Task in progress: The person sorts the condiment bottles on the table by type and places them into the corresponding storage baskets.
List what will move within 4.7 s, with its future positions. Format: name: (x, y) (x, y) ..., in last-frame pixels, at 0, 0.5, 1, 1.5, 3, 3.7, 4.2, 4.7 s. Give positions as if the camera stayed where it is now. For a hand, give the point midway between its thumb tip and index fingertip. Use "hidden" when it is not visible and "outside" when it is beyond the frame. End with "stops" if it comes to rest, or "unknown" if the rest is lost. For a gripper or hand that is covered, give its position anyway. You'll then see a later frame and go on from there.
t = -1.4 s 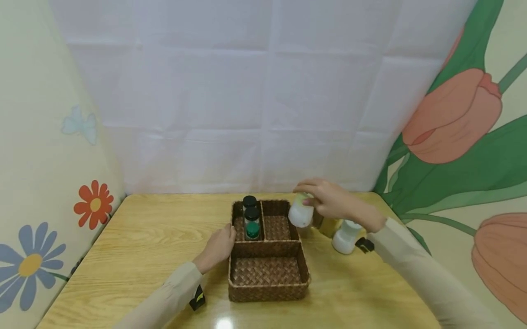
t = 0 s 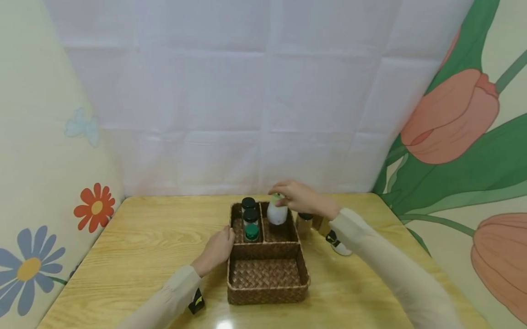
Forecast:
right hand: (281, 201) (280, 205) (278, 208) (279, 209) (286, 205) (294, 206) (301, 208) (310, 213)

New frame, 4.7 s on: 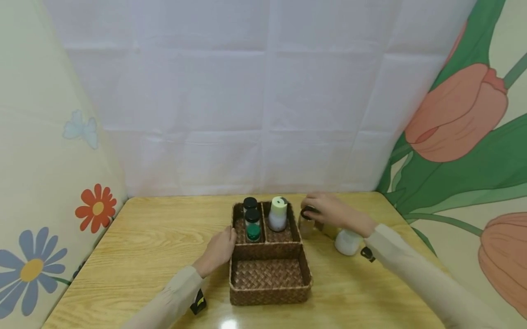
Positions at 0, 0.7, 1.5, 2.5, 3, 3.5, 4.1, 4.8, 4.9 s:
white shaker with light blue lid: (348, 241) (348, 241) (348, 241) (350, 240) (349, 241) (345, 238) (347, 240) (343, 235) (341, 234)
right hand: (313, 213) (326, 219) (346, 224) (356, 228) (357, 231) (358, 229) (357, 229) (354, 222) (352, 221)

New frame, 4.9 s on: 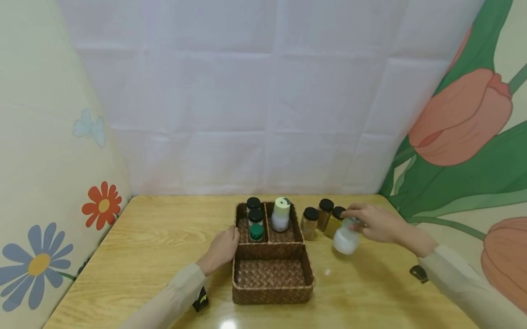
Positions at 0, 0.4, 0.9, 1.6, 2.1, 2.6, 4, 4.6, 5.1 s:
white shaker with light blue lid: (348, 236) (342, 233) (336, 227) (328, 222) (317, 219) (308, 219) (287, 223) (286, 228) (286, 230)
right hand: (355, 223) (349, 221) (345, 211) (336, 207) (325, 203) (315, 203) (295, 210) (291, 219) (291, 225)

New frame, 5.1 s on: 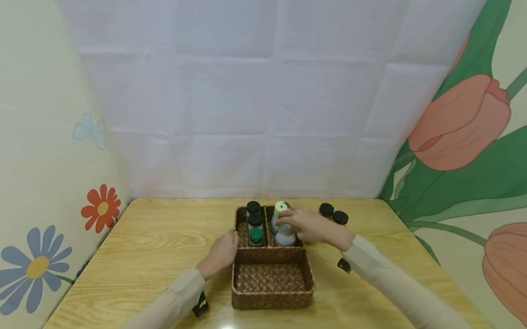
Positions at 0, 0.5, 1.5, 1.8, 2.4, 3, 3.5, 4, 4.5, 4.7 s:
right hand: (291, 229) (289, 231) (292, 230) (294, 230) (298, 230) (305, 231) (308, 231) (315, 228) (325, 220) (327, 216)

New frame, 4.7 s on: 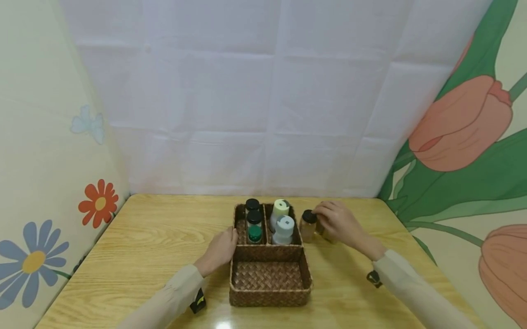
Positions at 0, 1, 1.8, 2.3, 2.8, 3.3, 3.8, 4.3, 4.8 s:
right hand: (326, 215) (342, 213) (339, 215) (326, 215) (319, 215) (317, 218) stops

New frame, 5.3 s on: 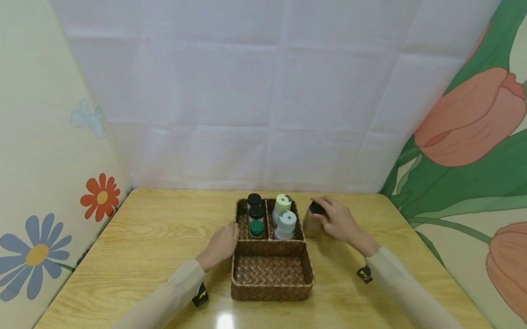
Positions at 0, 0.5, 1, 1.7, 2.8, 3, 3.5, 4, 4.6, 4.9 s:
black-lidded jar of light brown spice: (313, 219) (317, 215) (318, 215) (317, 221) (308, 228) (305, 231) (296, 240) (288, 248) (268, 261) (264, 263)
right hand: (322, 207) (327, 202) (329, 204) (325, 208) (316, 215) (312, 219) (301, 230) (289, 239) (272, 254) (264, 259)

